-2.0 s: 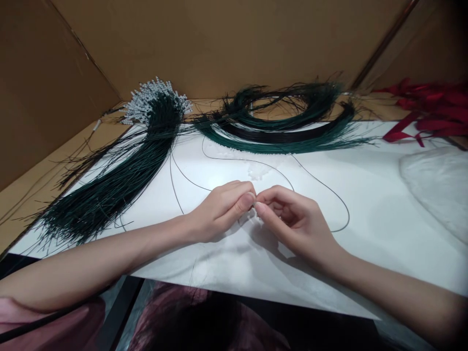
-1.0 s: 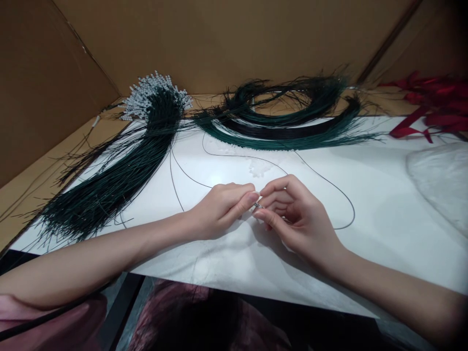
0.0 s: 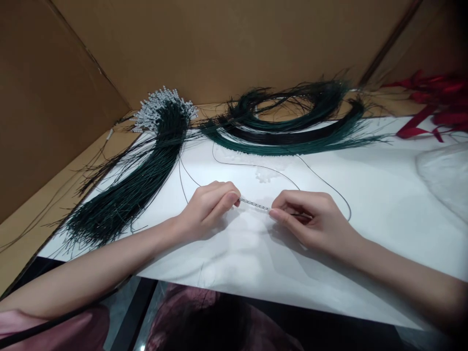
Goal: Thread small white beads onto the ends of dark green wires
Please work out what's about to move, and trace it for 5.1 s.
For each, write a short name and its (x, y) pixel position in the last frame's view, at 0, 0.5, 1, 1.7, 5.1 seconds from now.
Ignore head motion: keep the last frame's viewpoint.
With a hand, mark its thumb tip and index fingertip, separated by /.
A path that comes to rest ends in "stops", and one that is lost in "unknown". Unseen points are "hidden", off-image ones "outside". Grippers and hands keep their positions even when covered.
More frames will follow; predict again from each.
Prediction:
dark green wire pair with white beaded tip: (254, 205) (256, 213) (256, 214) (292, 87) (105, 139)
left hand: (236, 194)/(237, 207) (250, 217)/(247, 209) (249, 216)/(247, 213) (273, 198)/(276, 148) unknown
right hand: (270, 211)/(279, 223) (268, 215)/(278, 229) (270, 212)/(278, 227) (316, 106)/(311, 137) (100, 140)/(101, 133)

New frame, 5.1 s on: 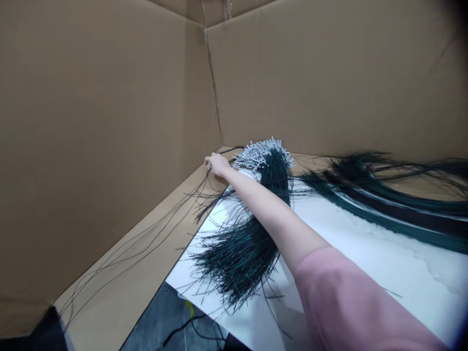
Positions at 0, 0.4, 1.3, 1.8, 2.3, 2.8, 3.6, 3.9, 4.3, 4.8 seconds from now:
dark green wire pair with white beaded tip: (208, 169) (208, 171) (207, 169) (219, 162) (222, 162) (217, 162) (218, 160) (219, 160) (223, 160) (231, 159)

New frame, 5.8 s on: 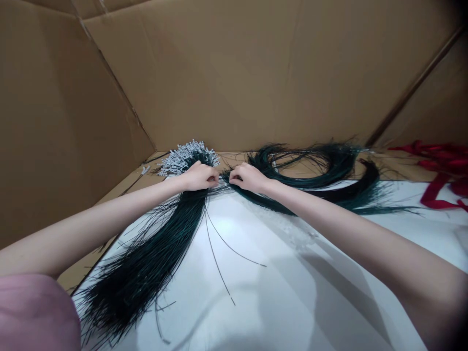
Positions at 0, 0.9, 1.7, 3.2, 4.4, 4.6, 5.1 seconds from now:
dark green wire pair: hidden (225, 184) (225, 175) (255, 253) (384, 290) (384, 289) (397, 296)
left hand: (218, 184)/(214, 185) (223, 187)/(218, 187) (216, 179)/(209, 190) (261, 264)/(245, 290) (397, 279)/(373, 273) (409, 274)/(378, 267) (406, 284)/(374, 275)
right hand: (228, 182)/(229, 177) (229, 185)/(231, 183) (239, 164)/(238, 170) (286, 227)/(266, 194) (389, 318)/(383, 323) (382, 315)/(378, 321) (387, 309)/(378, 323)

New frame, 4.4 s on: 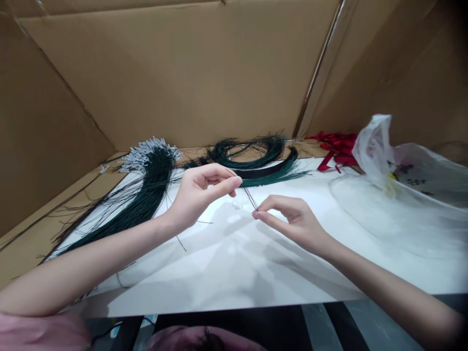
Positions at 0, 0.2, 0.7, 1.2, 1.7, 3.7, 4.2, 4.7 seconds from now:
dark green wire pair: (249, 197) (253, 199) (257, 200) (255, 200) (247, 210) (258, 223) stops
left hand: (241, 182)/(237, 185) (250, 181)/(243, 184) (255, 189)/(248, 193) (256, 199)/(251, 203) (249, 212)/(244, 217) (253, 198)/(254, 196) (264, 195)/(271, 191) (249, 200)/(256, 196)
right hand: (257, 215)/(258, 221) (259, 217)/(259, 223) (254, 208)/(255, 220) (254, 202)/(254, 215) (249, 215)/(252, 224) (266, 224)/(264, 231) stops

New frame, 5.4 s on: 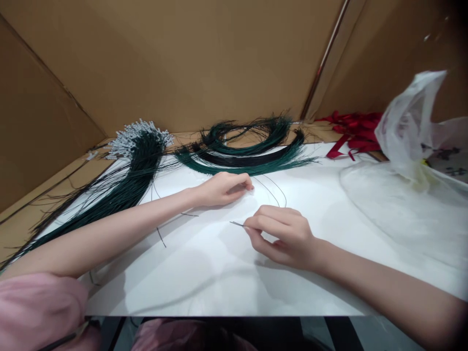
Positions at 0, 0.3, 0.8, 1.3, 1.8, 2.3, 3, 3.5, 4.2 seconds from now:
dark green wire pair: (241, 225) (242, 222) (239, 217) (241, 214) (239, 217) (239, 220) stops
small white bead: hidden hidden hidden (230, 201) (233, 213) (234, 219) stops
left hand: (245, 194)/(250, 192) (239, 199)/(242, 195) (237, 199)/(236, 200) (232, 199)/(231, 200) (233, 209)/(231, 210) (237, 220)/(233, 210) (236, 224)/(234, 210) (235, 220)/(233, 206) (236, 220)/(234, 206)
right hand: (252, 226)/(250, 237) (250, 224)/(255, 238) (247, 218)/(247, 228) (248, 216)/(250, 226) (243, 220)/(243, 225) (244, 225)/(246, 232) stops

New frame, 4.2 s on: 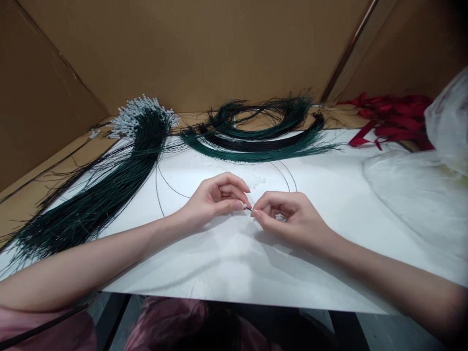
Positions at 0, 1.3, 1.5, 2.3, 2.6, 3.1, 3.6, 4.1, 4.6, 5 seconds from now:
small white bead: hidden hidden hidden hidden hidden hidden hidden hidden (236, 185) (243, 203)
left hand: (248, 206)/(245, 192) (250, 210)/(247, 197) (250, 210)/(247, 197) (248, 208)/(246, 196) (250, 211)/(250, 202) (248, 206)/(248, 195) (247, 205)/(247, 195) (231, 184)/(233, 185) (234, 184)/(233, 187) (248, 208)/(242, 195)
right hand: (255, 215)/(257, 223) (255, 216)/(256, 224) (254, 216)/(256, 224) (253, 210)/(254, 219) (252, 210)/(256, 210) (252, 208)/(251, 209) (252, 209)/(255, 210) (252, 209)/(256, 217) stops

